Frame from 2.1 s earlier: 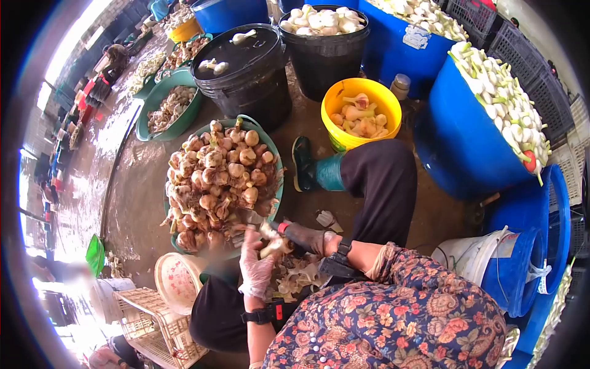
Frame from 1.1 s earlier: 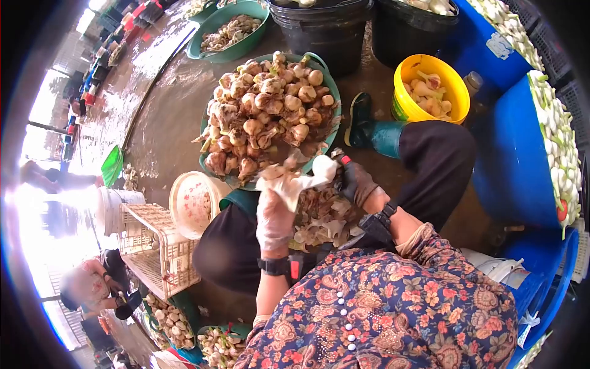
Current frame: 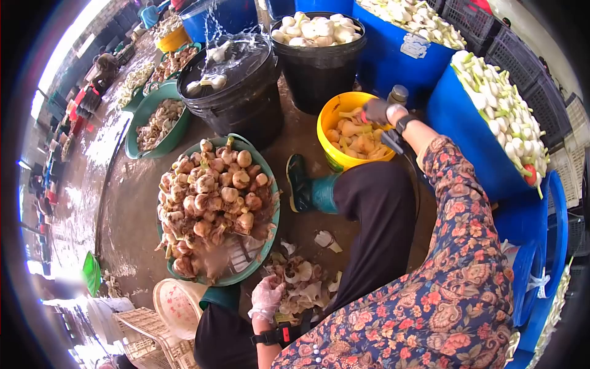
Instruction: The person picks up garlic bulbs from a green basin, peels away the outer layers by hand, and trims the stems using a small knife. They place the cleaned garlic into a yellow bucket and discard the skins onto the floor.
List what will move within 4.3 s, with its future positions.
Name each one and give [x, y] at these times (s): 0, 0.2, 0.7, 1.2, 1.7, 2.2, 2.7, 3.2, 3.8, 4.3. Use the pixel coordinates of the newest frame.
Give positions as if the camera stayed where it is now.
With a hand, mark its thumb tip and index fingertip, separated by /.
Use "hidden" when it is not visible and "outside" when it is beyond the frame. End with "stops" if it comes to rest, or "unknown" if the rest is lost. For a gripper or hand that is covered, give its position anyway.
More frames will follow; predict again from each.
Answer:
large white garlic bulb: hidden hidden [333, 130] [263, 261] [265, 279] [282, 280] stops
small knife with red handle: [364, 116] [364, 142] [355, 109] [282, 230] [287, 261] [286, 264] [304, 295] [304, 290] stops
left hand: [284, 285]/[274, 278] [290, 284]/[280, 277] [275, 246]/[257, 225] [282, 275]/[250, 237] [263, 292]/[258, 252] [286, 288]/[266, 266] [260, 279]/[268, 276] [282, 284]/[279, 278] [271, 281]/[276, 279] [268, 280]/[271, 276]
right hand: [360, 120]/[365, 118] [365, 139]/[363, 132] [348, 123]/[338, 123] [270, 234]/[266, 239] [273, 261]/[275, 263] [282, 282]/[273, 274] [293, 301]/[273, 272] [297, 287]/[274, 267] [299, 292]/[271, 271] [290, 295]/[271, 268]

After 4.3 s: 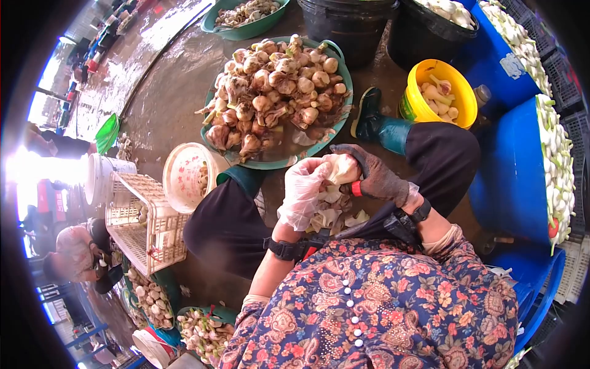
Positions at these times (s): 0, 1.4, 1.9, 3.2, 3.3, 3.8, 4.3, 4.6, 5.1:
large white garlic bulb: [342, 169] [336, 166] [335, 169] [344, 169] [343, 167] [339, 182] stops
small knife with red handle: [353, 188] [367, 170] [368, 163] [369, 163] [368, 161] [356, 168] [349, 172] [347, 174] [356, 172]
left hand: [327, 162]/[328, 163] [305, 161]/[308, 160] [328, 170]/[313, 149] [309, 179]/[308, 172] [308, 181]/[305, 172] [330, 183]/[327, 171] [329, 187]/[326, 177] [330, 188]/[327, 181] [319, 181]/[320, 179]
right hand: [342, 187]/[337, 152] [351, 172]/[337, 150] [354, 161]/[335, 153] [356, 162]/[336, 160] [358, 156]/[335, 160] [342, 177]/[330, 178] [335, 187]/[331, 181] [337, 192]/[329, 181] [342, 183]/[330, 184]

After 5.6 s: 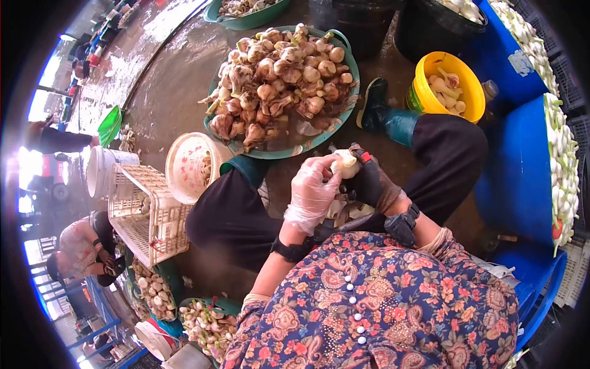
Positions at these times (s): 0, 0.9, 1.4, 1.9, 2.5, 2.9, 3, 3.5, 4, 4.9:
large white garlic bulb: [345, 164] [341, 174] [347, 175] [350, 176] [378, 121] [415, 87] [447, 61] hidden hidden hidden
brown-skinned garlic bulb: [254, 133] [254, 133] [254, 133] [254, 133] [254, 133] [254, 133] [254, 130] [319, 147] [325, 158] [331, 154]
small knife with red handle: [363, 156] [365, 163] [367, 160] [367, 162] [406, 118] [377, 126] [371, 128] [343, 138] [343, 154] [358, 152]
left hand: [338, 172]/[335, 160] [317, 175]/[308, 154] [340, 193]/[337, 159] [339, 192]/[342, 161] [358, 178]/[361, 149] [311, 158]/[301, 144] [277, 134]/[256, 129] [313, 147]/[313, 130] [334, 167]/[322, 144] [340, 166]/[335, 147]
right hand: [356, 145]/[338, 158] [355, 152]/[331, 164] [357, 174]/[337, 172] [358, 157]/[342, 169] [398, 108]/[370, 115] [443, 89]/[409, 80] [466, 85]/[428, 68] [340, 133]/[324, 146] [337, 149]/[336, 149] [345, 160]/[332, 158]

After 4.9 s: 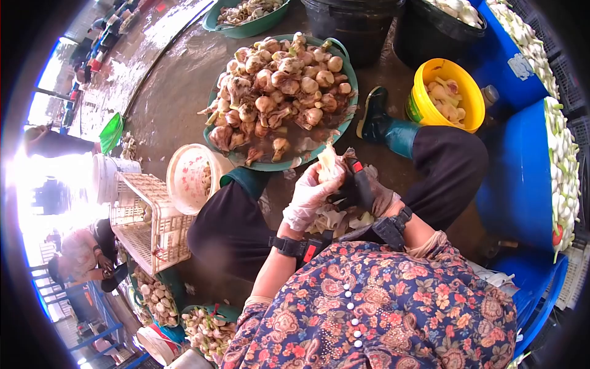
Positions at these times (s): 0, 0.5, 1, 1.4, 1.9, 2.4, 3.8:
brown-skinned garlic bulb: [328, 168] [335, 181] [329, 184] [324, 182] [320, 178] [320, 185] [331, 173]
small knife with red handle: [355, 166] [350, 171] [352, 189] [344, 181] [340, 181] [348, 176] [352, 172]
left hand: [336, 181]/[332, 161] [337, 186]/[334, 172] [314, 178]/[322, 178] [310, 173]/[318, 172] [304, 172]/[297, 167] [287, 170]/[297, 167] [322, 182]/[317, 171]
right hand: [342, 174]/[330, 172] [339, 183]/[330, 180] [339, 190]/[325, 170] [333, 185]/[327, 173] [329, 182]/[329, 172] [331, 185]/[317, 178] [346, 164]/[332, 168]

